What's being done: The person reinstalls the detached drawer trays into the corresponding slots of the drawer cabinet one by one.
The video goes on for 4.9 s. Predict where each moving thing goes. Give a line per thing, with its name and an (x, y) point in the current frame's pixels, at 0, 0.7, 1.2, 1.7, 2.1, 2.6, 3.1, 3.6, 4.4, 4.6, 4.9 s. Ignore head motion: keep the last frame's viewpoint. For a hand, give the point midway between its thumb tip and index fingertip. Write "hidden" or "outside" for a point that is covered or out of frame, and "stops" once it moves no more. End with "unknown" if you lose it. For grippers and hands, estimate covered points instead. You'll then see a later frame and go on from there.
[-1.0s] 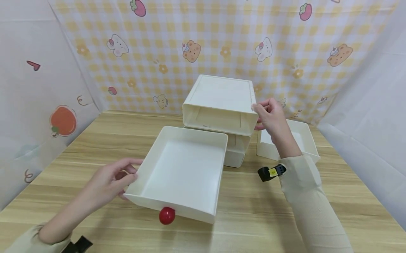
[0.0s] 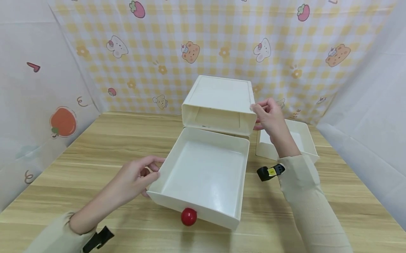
white drawer tray with red knob: (204, 178) (204, 176) (207, 170) (209, 167) (211, 163) (212, 159) (214, 153) stops
left hand: (160, 168) (162, 167) (166, 163) (169, 159) (172, 153) (176, 146) (179, 139) (180, 138) (183, 136) (192, 148) (199, 160)

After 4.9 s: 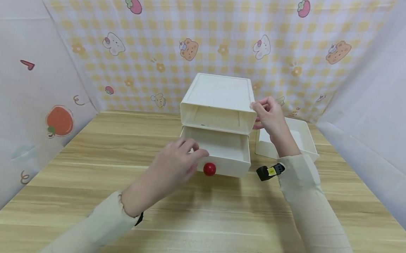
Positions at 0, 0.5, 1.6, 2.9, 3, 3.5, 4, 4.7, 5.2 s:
white drawer tray with red knob: (213, 152) (214, 152) (215, 148) (217, 142) (217, 142) (216, 140) stops
left hand: (198, 160) (200, 157) (201, 145) (208, 148) (209, 149) (209, 145) (210, 146) (196, 93) (188, 92)

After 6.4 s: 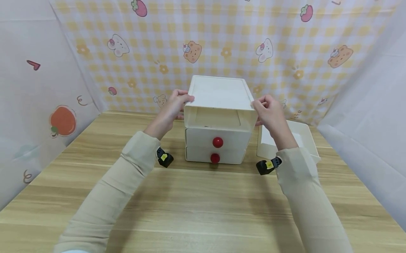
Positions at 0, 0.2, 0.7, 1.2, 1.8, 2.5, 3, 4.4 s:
white drawer tray with red knob: (296, 141) (296, 141) (296, 141) (296, 141) (296, 141) (296, 141) (284, 140) (282, 141)
right hand: (252, 104) (252, 103) (251, 101) (250, 100) (259, 104) (317, 141) (314, 150) (320, 151)

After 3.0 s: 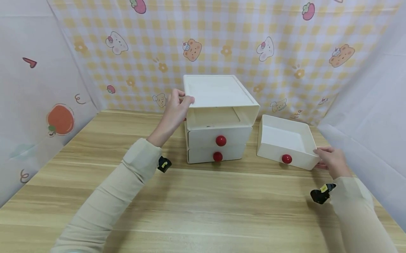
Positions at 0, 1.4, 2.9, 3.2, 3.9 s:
white drawer tray with red knob: (287, 142) (286, 144) (305, 169) (306, 168) hidden
right hand: (314, 150) (321, 151) (362, 175) (363, 175) (324, 167)

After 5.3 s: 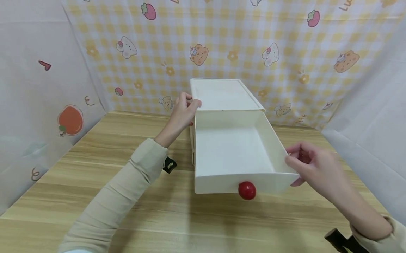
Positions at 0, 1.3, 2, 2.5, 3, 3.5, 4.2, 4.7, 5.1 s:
white drawer tray with red knob: (240, 152) (236, 135) (233, 130) (233, 130) (233, 130) (233, 130) (233, 129) (231, 126) (230, 124)
right hand: (285, 156) (271, 128) (264, 121) (265, 118) (271, 122) (246, 153) (235, 154) (232, 148) (231, 143)

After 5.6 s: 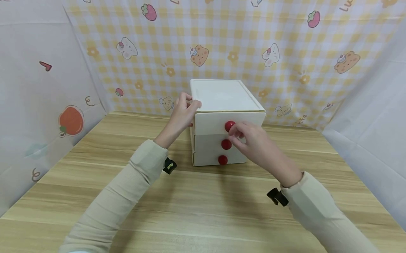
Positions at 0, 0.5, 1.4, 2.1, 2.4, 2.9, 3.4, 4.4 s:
left hand: (194, 101) (194, 101) (191, 100) (194, 125) (192, 124) (192, 120) (194, 118) (194, 113)
right hand: (228, 139) (228, 136) (260, 116) (255, 125) (254, 127) (253, 128) (254, 126) (252, 124)

